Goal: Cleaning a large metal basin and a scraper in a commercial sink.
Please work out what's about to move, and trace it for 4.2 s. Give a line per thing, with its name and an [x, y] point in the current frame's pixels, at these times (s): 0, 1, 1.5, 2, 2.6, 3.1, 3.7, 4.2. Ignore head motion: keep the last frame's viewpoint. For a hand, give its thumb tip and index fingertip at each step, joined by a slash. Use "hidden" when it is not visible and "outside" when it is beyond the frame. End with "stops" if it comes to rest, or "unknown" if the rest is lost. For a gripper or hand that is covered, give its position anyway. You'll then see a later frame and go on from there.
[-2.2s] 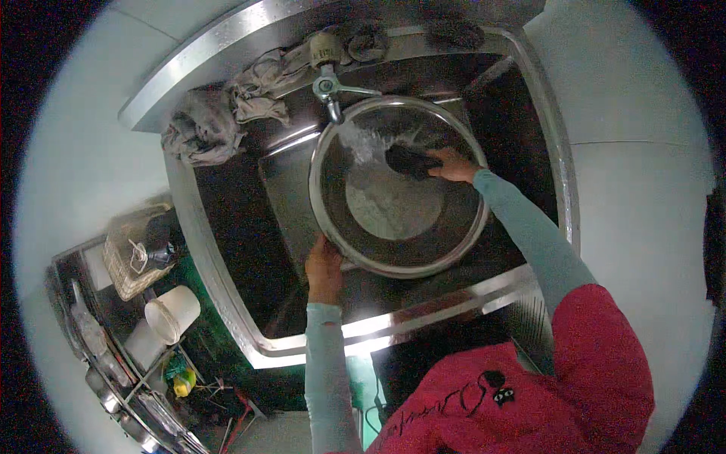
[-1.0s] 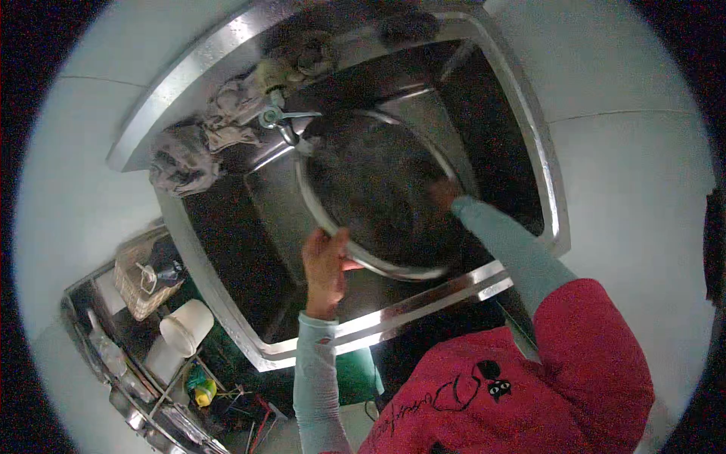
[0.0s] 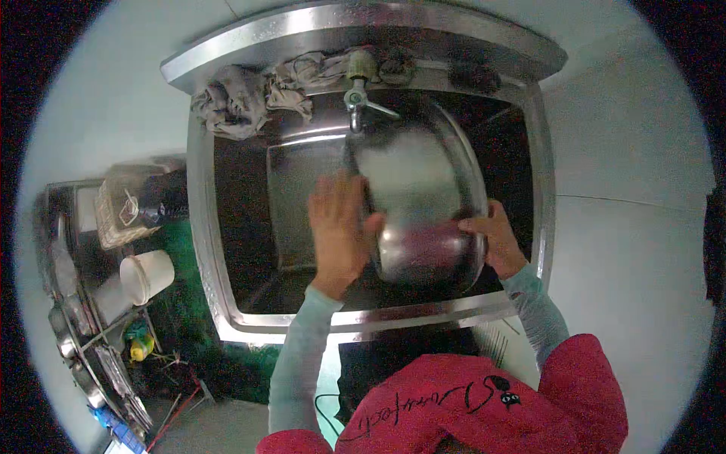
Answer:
large steel basin: [417, 193] [437, 187] [381, 194] [326, 213] [294, 211] [299, 207] [303, 217] [303, 236]
dark cleaning cloth: hidden hidden [485, 262] [372, 147] [308, 200] [331, 222] [343, 146] [287, 204]
left hand: [373, 218]/[356, 184] [338, 265]/[352, 250] [319, 212]/[311, 201] [306, 229]/[294, 200] [308, 235]/[286, 199] [280, 217]/[276, 196] [342, 290]/[322, 269] [388, 293]/[375, 274]
right hand: [463, 231]/[472, 200] [515, 233]/[528, 220] [490, 254]/[488, 241] [388, 151]/[380, 137] [319, 229]/[304, 209] [349, 271]/[335, 255] [351, 148]/[343, 144] [304, 236]/[281, 229]

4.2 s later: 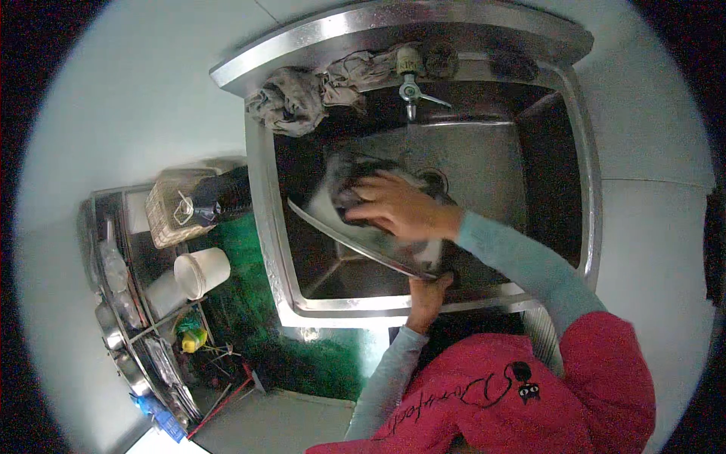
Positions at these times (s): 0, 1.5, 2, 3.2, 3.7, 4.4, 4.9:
large steel basin: [369, 221] [402, 228] [408, 230] [391, 221] [420, 226] [409, 215] [438, 239]
dark cleaning cloth: [354, 191] [396, 149] [383, 228] [338, 165] [386, 215] [352, 197] [407, 250]
left hand: [450, 275]/[437, 257] [465, 276]/[451, 255] [357, 239]/[370, 223] [439, 262]/[415, 235] [375, 245]/[377, 226] [472, 271]/[449, 241] [348, 238]/[371, 221]
right hand: [371, 220]/[350, 213] [411, 141]/[405, 137] [410, 260]/[391, 256] [359, 191]/[346, 183] [422, 238]/[406, 231] [381, 214]/[366, 212] [443, 286]/[428, 282]

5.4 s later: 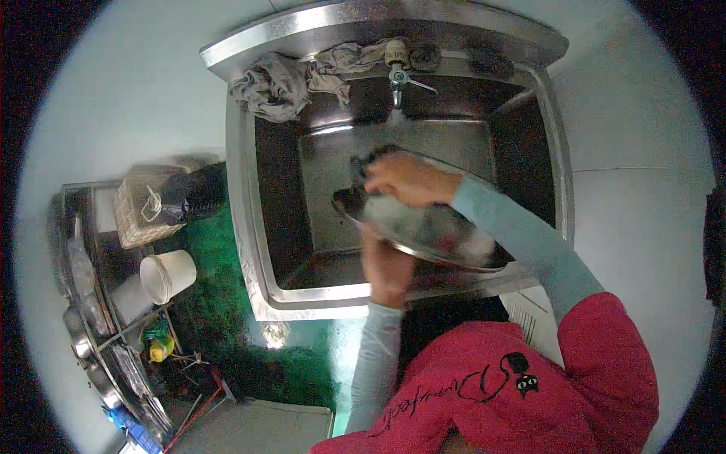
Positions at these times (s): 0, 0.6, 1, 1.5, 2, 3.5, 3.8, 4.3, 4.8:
large steel basin: [422, 213] [386, 189] [383, 213] [384, 212] [375, 195] [386, 170] [386, 170] [375, 187] [368, 188]
dark cleaning cloth: [366, 170] [342, 157] [358, 217] [354, 181] [408, 152] [411, 161] [411, 161] [372, 216] [351, 249]
left hand: [367, 224]/[388, 204] [420, 228]/[405, 210] [325, 227]/[340, 212] [415, 279]/[394, 247] [383, 210]/[375, 199] [414, 114]/[417, 114] [351, 135]/[351, 133] [327, 234]/[321, 230] [314, 234]/[312, 232]
right hand: [388, 194]/[377, 189] [375, 190]/[354, 184] [397, 253]/[381, 248] [319, 162]/[316, 161] [421, 172]/[412, 160] [433, 138]/[428, 137] [416, 179]/[408, 171] [378, 217]/[374, 204] [375, 259]/[356, 247]

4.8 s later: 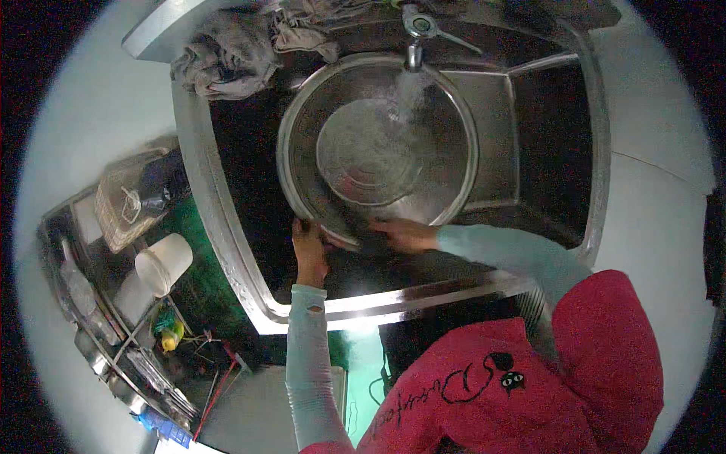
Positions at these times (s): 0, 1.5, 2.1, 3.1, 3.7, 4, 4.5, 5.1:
large steel basin: [378, 153] [384, 152] [425, 161] [436, 173] [413, 274] [442, 289] [510, 255] [458, 126]
dark cleaning cloth: [361, 232] [388, 132] [424, 174] [432, 209] hidden hidden hidden hidden
faucet lever handle: [448, 37] [407, 57] [427, 49] stops
left hand: [315, 215]/[313, 209] [323, 196]/[317, 186] [341, 209]/[347, 205] [360, 180]/[364, 190] [449, 245]/[447, 195] [365, 335]/[340, 282] [340, 306]/[336, 279] [290, 213]/[296, 193]
right hand: [388, 235]/[365, 221] [414, 53]/[386, 35] [421, 195]/[406, 177] [442, 209]/[442, 209] [444, 248]/[442, 228] [481, 227]/[470, 217] [590, 204]/[569, 198] [569, 169]/[552, 146]

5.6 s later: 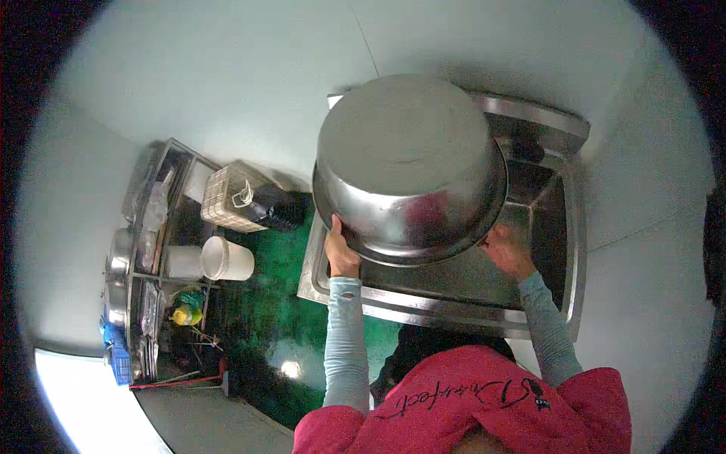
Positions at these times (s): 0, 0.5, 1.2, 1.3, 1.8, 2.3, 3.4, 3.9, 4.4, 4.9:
large steel basin: [410, 170] [372, 191] [355, 236] [356, 238] [353, 236] stops
dark cleaning cloth: hidden hidden hidden hidden hidden [471, 239] [487, 238] [494, 235] [509, 218] [484, 222]
left hand: [334, 216]/[348, 212] [314, 254]/[321, 245] [321, 292]/[326, 292] [327, 299]/[320, 298] [329, 257]/[307, 243] [452, 226]/[461, 232] [501, 252]/[501, 248] [495, 248]/[492, 244] [505, 238]/[499, 218] [508, 201]/[505, 195]
right hand: [494, 233]/[490, 226] [450, 246]/[449, 241] [424, 258]/[425, 253] [424, 260]/[427, 252] [426, 249]/[428, 252] [477, 233]/[481, 230] [485, 229]/[480, 225] [494, 206]/[493, 218] [523, 203]/[519, 204] [496, 242]/[495, 226]

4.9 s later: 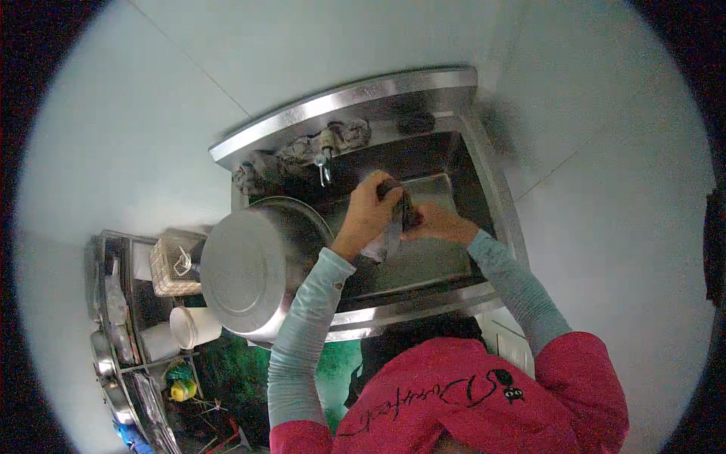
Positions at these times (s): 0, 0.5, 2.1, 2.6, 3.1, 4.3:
large steel basin: [263, 269] [263, 269] [263, 269] [264, 271] [201, 271] [168, 296]
dark cleaning cloth: [391, 216] [390, 173] [366, 102] hidden hidden hidden
left hand: [397, 192]/[393, 185] [329, 171]/[329, 164] [406, 269]/[398, 259] [349, 364]/[347, 359] [315, 404]/[313, 396] [223, 367]/[236, 353]
right hand: [404, 235]/[400, 217] [427, 167]/[419, 150] [398, 205]/[400, 190] [320, 208]/[317, 221] [220, 238]/[210, 224] [160, 223]/[172, 209]

